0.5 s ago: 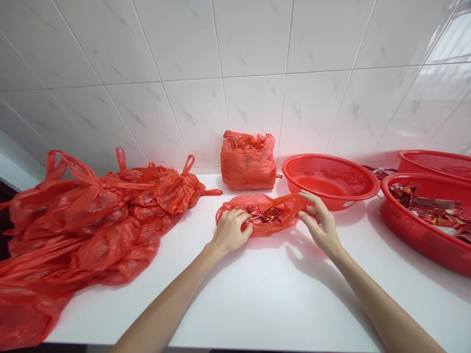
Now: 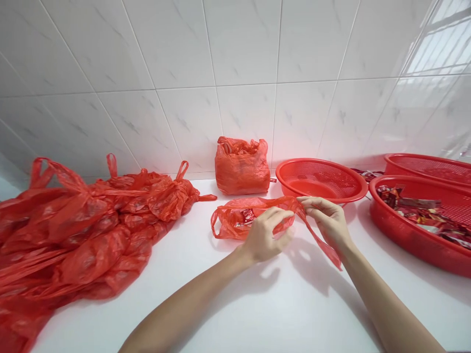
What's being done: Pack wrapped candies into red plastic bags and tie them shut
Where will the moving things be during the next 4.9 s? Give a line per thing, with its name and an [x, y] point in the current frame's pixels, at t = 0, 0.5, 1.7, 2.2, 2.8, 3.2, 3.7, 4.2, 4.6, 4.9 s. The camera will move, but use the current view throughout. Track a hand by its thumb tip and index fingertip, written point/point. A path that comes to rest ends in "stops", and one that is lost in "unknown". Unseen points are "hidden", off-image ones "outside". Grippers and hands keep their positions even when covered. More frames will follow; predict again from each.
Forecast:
red plastic bag filled with candies: [252, 219] [247, 219] [249, 217] [249, 218] [256, 220] [257, 220] [257, 219] [263, 224] stops
left hand: [290, 225]/[293, 217] [292, 227]/[295, 209] [285, 205]/[285, 206] [285, 210]/[285, 187] [280, 211]/[284, 184] [273, 199]/[275, 179] [265, 199]/[276, 181] [265, 218]/[280, 221] [272, 215]/[285, 197] [280, 207]/[287, 192]
right hand: [306, 208]/[303, 205] [298, 213]/[295, 208] [289, 215]/[290, 204] [283, 220]/[288, 197] [282, 219]/[285, 227] [280, 221]/[281, 222] [284, 216]/[286, 210] [292, 214]/[292, 215] [296, 214]/[299, 216] [305, 212]/[300, 208]

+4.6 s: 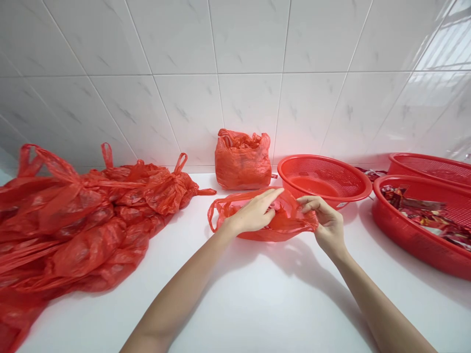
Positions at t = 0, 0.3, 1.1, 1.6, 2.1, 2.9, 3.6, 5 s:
red plastic bag filled with candies: [266, 220] [265, 220] [267, 222] [267, 222] [267, 222] [252, 223] [261, 220] [261, 202]
left hand: [273, 212]/[288, 194] [282, 205]/[290, 189] [286, 206]/[293, 206] [285, 205]/[291, 196] [284, 206]/[292, 206] [287, 206]/[286, 208] [288, 195]/[288, 203] [221, 155]/[222, 145]
right hand: [299, 212]/[302, 214] [308, 210]/[304, 206] [296, 213]/[296, 199] [290, 218]/[292, 201] [293, 216]/[295, 200] [281, 212]/[277, 202] [291, 210]/[282, 205] [308, 179]/[301, 189]

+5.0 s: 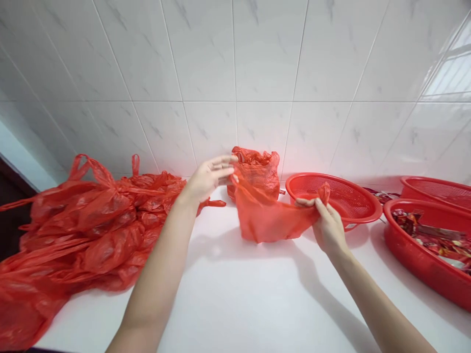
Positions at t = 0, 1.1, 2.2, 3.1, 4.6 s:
red plastic bag filled with candies: [271, 216] [275, 217] [281, 223] [285, 218] [279, 234]
left hand: [238, 171]/[238, 163] [246, 197]/[229, 177] [270, 174]/[266, 180] [278, 156]/[273, 164] [288, 186]/[290, 187]
right hand: [316, 197]/[309, 206] [305, 176]/[302, 190] [308, 177]/[305, 191] [306, 176]/[304, 194] [286, 192]/[290, 208]

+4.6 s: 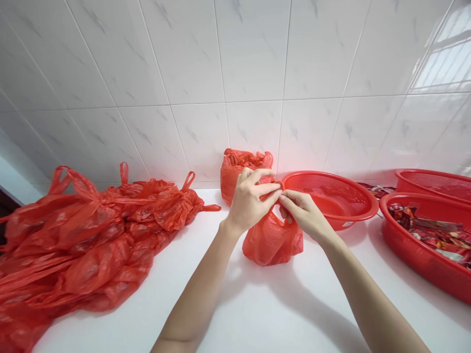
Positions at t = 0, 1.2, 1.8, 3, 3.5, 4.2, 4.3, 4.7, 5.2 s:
red plastic bag filled with candies: [272, 240] [273, 240] [273, 243] [268, 239] [271, 227] [211, 184] [177, 171] [165, 208] hidden
left hand: [279, 188]/[282, 190] [284, 198]/[276, 196] [286, 199]/[269, 215] [262, 214]/[260, 210] [275, 205]/[273, 197] [180, 142]/[180, 144] [144, 138]/[145, 139] [161, 194]/[157, 204] [221, 165]/[222, 159]
right hand: [278, 195]/[283, 211] [277, 206]/[284, 217] [280, 205]/[280, 207] [301, 225]/[304, 231] [298, 196]/[299, 207] [324, 181]/[324, 185] [325, 181]/[325, 185] [325, 185]/[326, 189] [273, 281]/[264, 257]

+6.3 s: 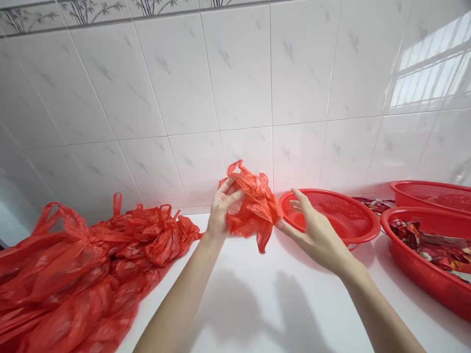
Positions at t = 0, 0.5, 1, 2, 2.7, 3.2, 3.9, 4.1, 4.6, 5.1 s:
empty red plastic bag: [254, 201] [260, 216] [267, 196] [286, 252] [282, 250] [269, 255] [274, 266] [275, 267] [275, 268] [276, 278]
left hand: [245, 189]/[242, 173] [261, 217]/[242, 181] [238, 207]/[237, 187] [266, 247]/[276, 245] [263, 246]/[269, 232] [234, 250]/[251, 229] [240, 268]/[256, 255] [240, 276]/[258, 262] [256, 266]/[272, 265] [245, 282]/[256, 285]
right hand: [278, 222]/[286, 192] [270, 234]/[264, 205] [298, 208]/[294, 203] [293, 230]/[277, 218] [282, 253]/[277, 264] [297, 282]/[291, 280] [307, 294]/[299, 279] [304, 293]/[294, 272] [288, 262]/[277, 255] [306, 299]/[286, 269]

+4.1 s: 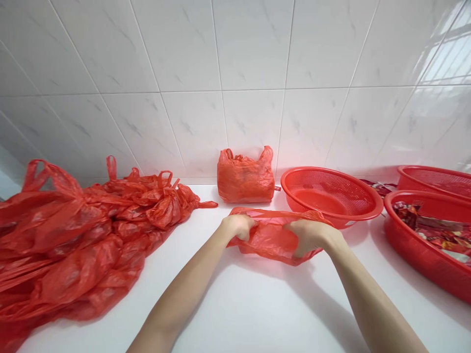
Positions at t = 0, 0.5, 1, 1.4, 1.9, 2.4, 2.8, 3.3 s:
empty red plastic bag: [272, 236] [272, 238] [272, 245] [272, 251] [271, 240] stops
left hand: [238, 242]/[255, 231] [254, 235]/[269, 235] [243, 248]/[253, 250] [257, 227]/[270, 231] [244, 242]/[257, 232] [261, 241]/[265, 225] [249, 249]/[258, 225] [249, 248]/[252, 240]
right hand: [299, 260]/[290, 242] [285, 233]/[275, 226] [300, 264]/[282, 239] [294, 234]/[277, 226] [297, 249]/[281, 228] [284, 241]/[277, 229] [295, 252]/[281, 226] [290, 254]/[277, 227]

